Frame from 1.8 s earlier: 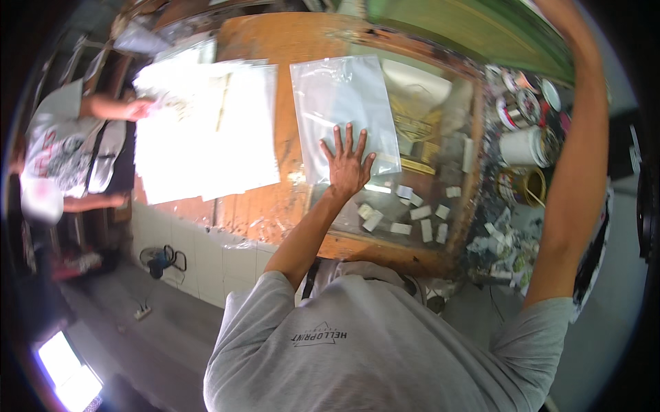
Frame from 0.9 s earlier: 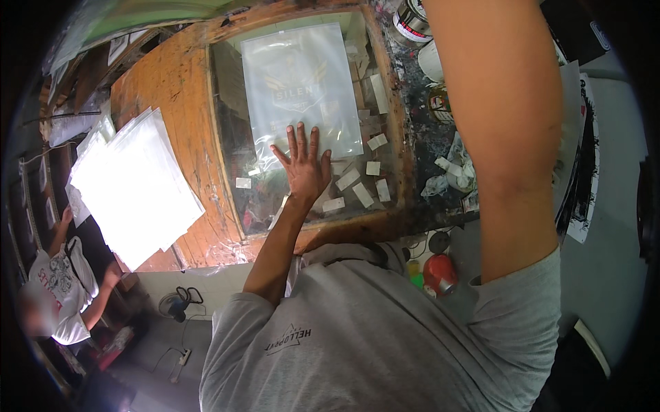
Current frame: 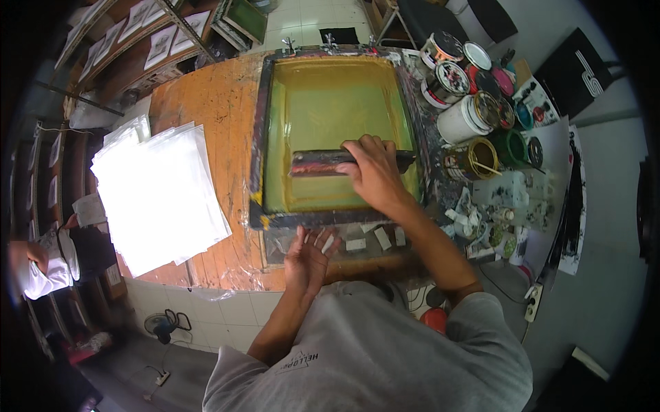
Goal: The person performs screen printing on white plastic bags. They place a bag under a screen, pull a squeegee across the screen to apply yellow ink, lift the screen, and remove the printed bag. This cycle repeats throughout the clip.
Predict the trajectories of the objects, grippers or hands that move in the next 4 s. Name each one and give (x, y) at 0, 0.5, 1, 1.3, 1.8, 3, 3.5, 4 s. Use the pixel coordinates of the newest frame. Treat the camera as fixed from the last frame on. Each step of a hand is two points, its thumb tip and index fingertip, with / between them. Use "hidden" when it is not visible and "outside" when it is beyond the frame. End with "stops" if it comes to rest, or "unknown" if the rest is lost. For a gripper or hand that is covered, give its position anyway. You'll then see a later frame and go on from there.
green mesh printing screen: (336, 139) (330, 138) (335, 146) (337, 145) (336, 139) (328, 114) (335, 63) (341, 22)
ink-stained squeegee: (349, 163) (327, 91) (346, 207) (343, 190) (340, 144) (346, 111) hidden hidden
white plastic bag: hidden hidden hidden hidden hidden (343, 190) (341, 141) (186, 170)
left hand: (300, 230)/(310, 223) (312, 230)/(318, 232) (317, 226)/(321, 222) (314, 222)/(317, 216) (311, 223)/(315, 223) (285, 184)/(293, 164) (305, 113)/(300, 109) (150, 198)/(143, 197)
right hand: (345, 160)/(345, 141) (329, 97)/(319, 88) (350, 216)/(334, 195) (341, 198)/(330, 168) (338, 149)/(325, 126) (323, 121)/(339, 84) unknown

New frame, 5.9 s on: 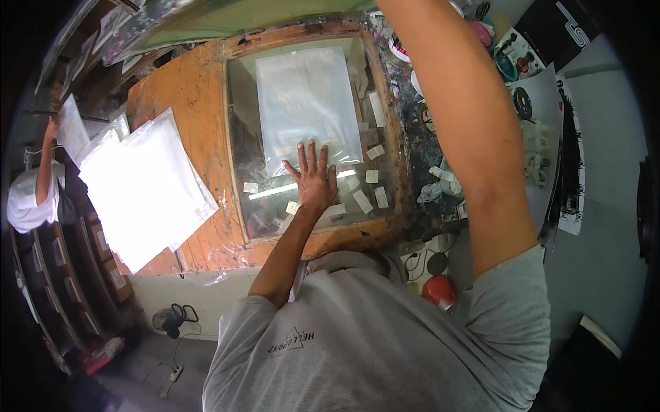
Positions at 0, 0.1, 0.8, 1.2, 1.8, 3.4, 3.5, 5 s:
green mesh printing screen: (232, 19) (230, 16) (304, 103) (304, 100) (304, 101) hidden outside hidden
ink-stained squeegee: hidden hidden (317, 141) (312, 127) (298, 44) hidden hidden hidden
white plastic bag: (307, 109) (309, 112) hidden hidden hidden (186, 140) (152, 167) (120, 72)
left hand: (332, 168)/(325, 146) (332, 166)/(326, 144) (280, 182)/(289, 182) (281, 183)/(290, 189) (274, 190)/(288, 196) (147, 162)/(144, 161) (125, 190)/(116, 192) (331, 158)/(320, 135)
right hand: outside outside (314, 151)/(299, 126) (313, 138)/(296, 113) (294, 52)/(282, 31) unknown

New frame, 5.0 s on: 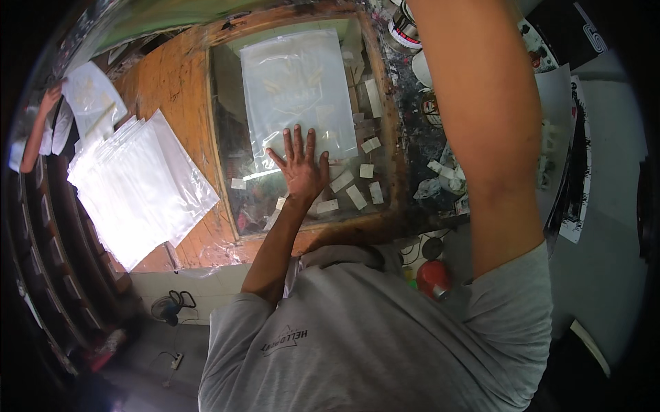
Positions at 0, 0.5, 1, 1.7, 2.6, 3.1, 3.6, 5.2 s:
green mesh printing screen: hidden (203, 9) (214, 33) (293, 91) (293, 99) (291, 96) (292, 95) outside
ink-stained squeegee: hidden hidden outside (293, 26) (309, 150) (289, 67) (287, 53) hidden
white plastic bag: (298, 98) (298, 100) (287, 105) hidden hidden hidden hidden (152, 138)
left hand: (324, 154)/(311, 131) (321, 152)/(302, 131) (307, 152)/(288, 131) (281, 193)/(286, 193) (279, 185)/(286, 180) (276, 190)/(284, 188) (273, 192)/(281, 189) (141, 151)/(138, 150)

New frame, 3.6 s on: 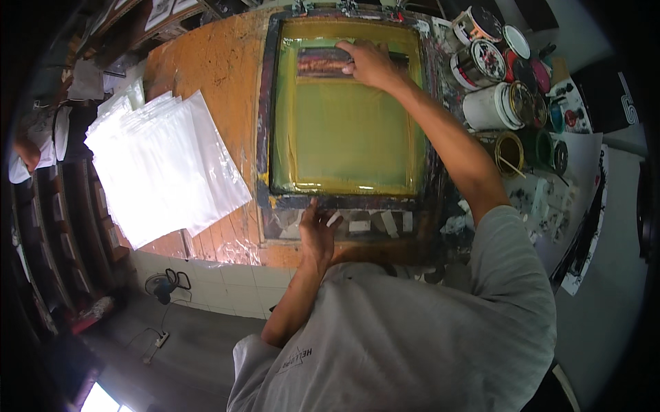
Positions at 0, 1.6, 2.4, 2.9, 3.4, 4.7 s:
green mesh printing screen: (348, 108) outside (311, 6) hidden hidden (348, 115)
ink-stained squeegee: (351, 64) hidden hidden hidden hidden (354, 161)
white plastic bag: hidden (205, 125) (138, 196) stops
white plastic bag: hidden hidden (337, 106) (351, 108) (350, 113) hidden
left hand: (311, 202)/(317, 199) (175, 128)/(171, 126) (373, 141)/(364, 115) (367, 166)/(358, 141) (368, 176)/(360, 152) (312, 195)/(319, 191)

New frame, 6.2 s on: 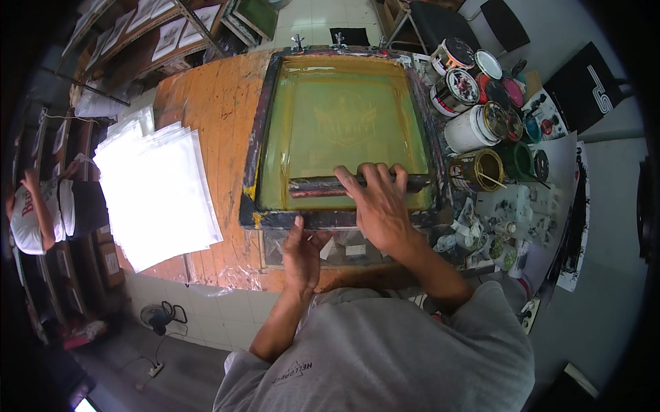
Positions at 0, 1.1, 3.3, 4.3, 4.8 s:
green mesh printing screen: (342, 136) (364, 28) (285, 53) (340, 143) (341, 145)
ink-stained squeegee: (358, 185) hidden hidden (343, 79) (344, 210)
white plastic bag: hidden (293, 145) (106, 70) stops
left hand: (295, 220)/(307, 208) (230, 138)/(229, 134) (357, 206)/(350, 183) (315, 233)/(318, 233) (320, 232)/(322, 228)
right hand: (350, 194)/(340, 169) outside outside (342, 83)/(335, 73) (347, 220)/(335, 204)

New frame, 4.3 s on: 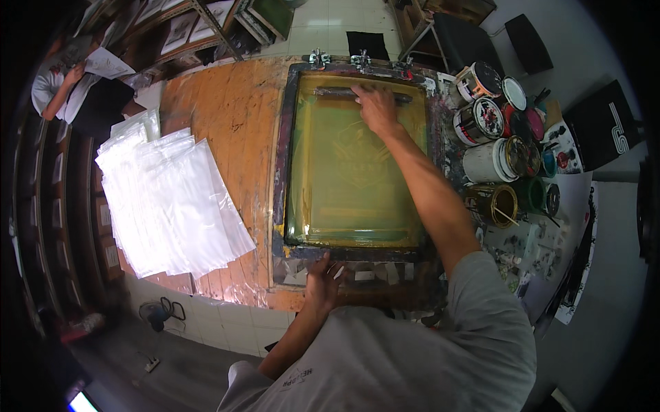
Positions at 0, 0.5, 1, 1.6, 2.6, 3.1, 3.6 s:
green mesh printing screen: (356, 163) (359, 169) (357, 167) (357, 162) (361, 145) (376, 94) (386, 56)
ink-stained squeegee: (362, 95) (358, 237) (361, 219) (362, 88) (371, 117) hidden hidden
white plastic bag: hidden hidden hidden hidden (371, 204) (360, 170) (212, 186)
left hand: (326, 255)/(329, 254) (331, 255)/(334, 251) (324, 247)/(328, 238) (321, 253)/(326, 254) (312, 169)/(328, 157) (317, 129)/(316, 122) (163, 187)/(158, 185)
right hand: (361, 99)/(354, 87) (361, 247)/(350, 231) (359, 222)/(352, 199) (357, 98)/(352, 72) (356, 130)/(386, 82) unknown

